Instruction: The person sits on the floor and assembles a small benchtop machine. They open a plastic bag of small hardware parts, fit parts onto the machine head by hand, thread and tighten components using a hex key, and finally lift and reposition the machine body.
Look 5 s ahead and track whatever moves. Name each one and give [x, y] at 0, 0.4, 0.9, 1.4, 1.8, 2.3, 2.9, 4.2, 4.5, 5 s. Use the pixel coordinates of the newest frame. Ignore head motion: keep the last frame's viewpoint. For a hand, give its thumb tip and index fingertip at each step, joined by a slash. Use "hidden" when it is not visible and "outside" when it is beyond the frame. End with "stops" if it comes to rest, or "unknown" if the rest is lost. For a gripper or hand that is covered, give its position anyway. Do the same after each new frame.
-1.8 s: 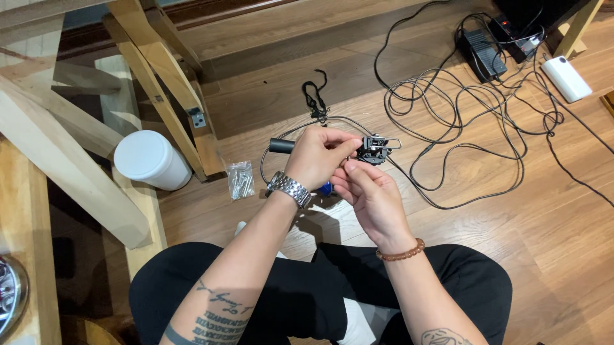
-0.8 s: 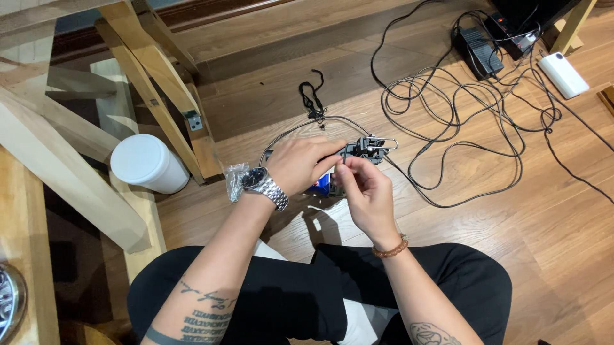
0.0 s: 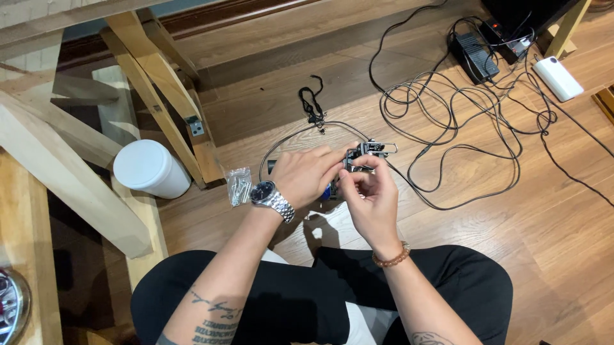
black hex key: [346, 163] [345, 161] [345, 167] [346, 172] [345, 174] [344, 158] [344, 142] [353, 150] [359, 144] [371, 131]
left hand: [342, 168]/[351, 153] [342, 164]/[347, 156] [337, 169]/[344, 157] [335, 167]/[334, 162] [333, 169]/[329, 165] [343, 167]/[343, 157] [345, 155]/[336, 138] [344, 150]/[351, 147] [340, 141]/[351, 135] [376, 146]/[366, 118]
right hand: [341, 174]/[351, 163] [343, 180]/[337, 174] [343, 173]/[344, 172] [343, 167]/[342, 160] [339, 172]/[340, 158] [355, 153]/[351, 145] [351, 127]/[350, 146] [362, 160]/[360, 138] [362, 159]/[360, 136] [375, 130]/[373, 125]

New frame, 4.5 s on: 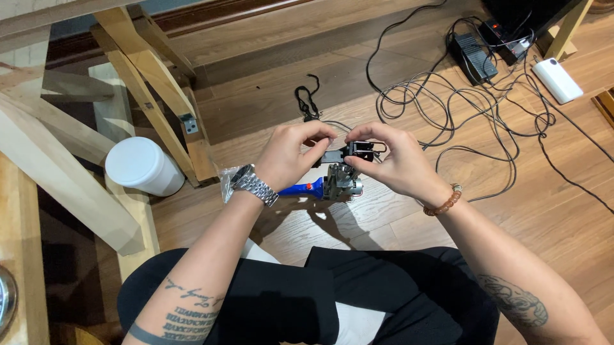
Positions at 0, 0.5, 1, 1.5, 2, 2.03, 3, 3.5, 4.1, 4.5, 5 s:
black hex key: [346, 144] [357, 132] [395, 138] [392, 128] [395, 124] [396, 124] hidden hidden hidden hidden hidden
left hand: [327, 141]/[338, 136] [360, 147]/[351, 119] [343, 154]/[345, 132] [342, 155]/[347, 133] [342, 156]/[348, 129] [343, 157]/[348, 129] [343, 157]/[348, 131] [343, 154]/[350, 132] [345, 154]/[350, 130] stops
right hand: [349, 160]/[347, 137] [361, 131]/[359, 126] [393, 125]/[394, 122] [373, 131]/[376, 119] [381, 130]/[380, 120] [381, 130]/[380, 120] [363, 159]/[356, 142] stops

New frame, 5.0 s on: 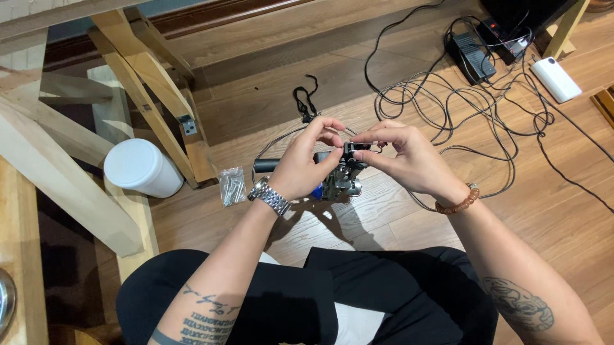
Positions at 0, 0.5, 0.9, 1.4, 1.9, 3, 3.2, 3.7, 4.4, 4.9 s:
U-shaped metal wire foot: [373, 147] [373, 147] [373, 146] [372, 144] [437, 169] [466, 221] [476, 225] [486, 232] [494, 227] [494, 227]
small dark square clamp plate: hidden hidden hidden hidden [409, 178] [456, 216] [461, 217] [473, 220] stops
left hand: [339, 155]/[344, 129] [339, 155]/[344, 131] [338, 155]/[343, 131] [333, 154]/[336, 132] [403, 188]/[394, 162] [463, 200]/[457, 213] [462, 207]/[449, 213] [421, 199]/[420, 204] [407, 203]/[413, 200] [361, 171]/[356, 139]
right hand: [357, 157]/[350, 141] [357, 157]/[350, 142] [356, 156]/[349, 141] [354, 154]/[347, 137] [423, 187]/[411, 168] [463, 210]/[463, 209] [479, 218]/[481, 218] [497, 227]/[493, 228] [447, 171]/[446, 158] [390, 160]/[388, 149]

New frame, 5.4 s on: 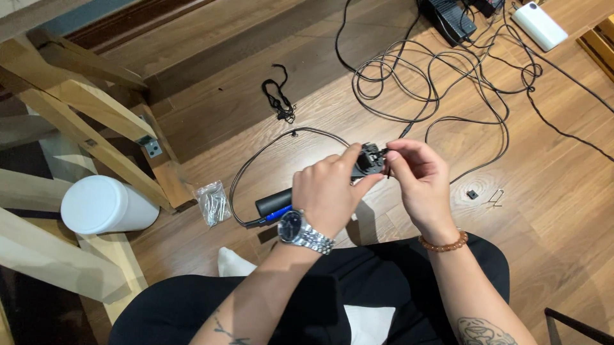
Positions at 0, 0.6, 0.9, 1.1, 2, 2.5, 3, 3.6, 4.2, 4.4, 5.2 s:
tufting gun with black and blue handles: [351, 174] [379, 176] [376, 176] [353, 177] [319, 177] [320, 177] stops
black hex key: [388, 168] [417, 170] [417, 171] [403, 176] [360, 164] [356, 161] [356, 161] [354, 164] [356, 164] [353, 159] [340, 140]
left hand: [378, 183]/[360, 149] [410, 180]/[391, 145] [407, 184]/[392, 149] [385, 183]/[370, 147] [342, 185]/[328, 148] [344, 186]/[328, 150] [343, 187]/[329, 149] [343, 185]/[329, 149] [346, 182]/[330, 149] [347, 189]/[334, 153] [346, 181]/[332, 148]
right hand: [390, 152]/[390, 142] [419, 151]/[421, 142] [420, 157]/[422, 146] [403, 162]/[406, 148] [372, 171]/[362, 167] [365, 175]/[358, 174] [363, 174]/[360, 175] [365, 169]/[367, 175] [376, 169]/[388, 181] [377, 156]/[374, 164] [357, 145]/[340, 127]

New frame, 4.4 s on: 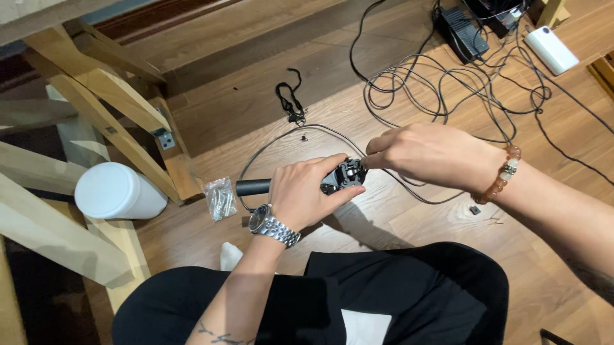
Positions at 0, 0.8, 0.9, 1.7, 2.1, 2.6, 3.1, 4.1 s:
black hex key: [363, 165] [352, 147] [353, 147] [371, 170] [372, 177] [361, 176] [358, 177] [358, 189]
right hand: [387, 164]/[383, 172] [368, 152]/[353, 134] [371, 162]/[352, 134] [384, 181]/[382, 163] [381, 181]/[374, 171] [361, 181]/[361, 168] [359, 184]/[361, 174] [364, 204]/[354, 185]

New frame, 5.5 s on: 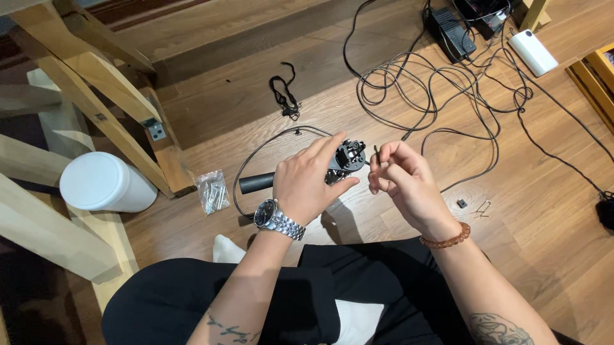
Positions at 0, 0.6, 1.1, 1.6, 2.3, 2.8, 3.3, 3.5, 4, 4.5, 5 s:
black hex key: [376, 156] [383, 161] [368, 159] [367, 157] [367, 153] [364, 150] [365, 152] [365, 153] [365, 155] [369, 149] [377, 147]
right hand: [379, 167]/[380, 158] [382, 161]/[386, 145] [365, 161]/[361, 156] [363, 162]/[361, 157] [374, 150]/[375, 138] [364, 155]/[365, 148] [365, 153]/[360, 150] [377, 156]/[367, 141] [373, 155]/[364, 149] [374, 157]/[365, 142] [371, 151]/[371, 140]

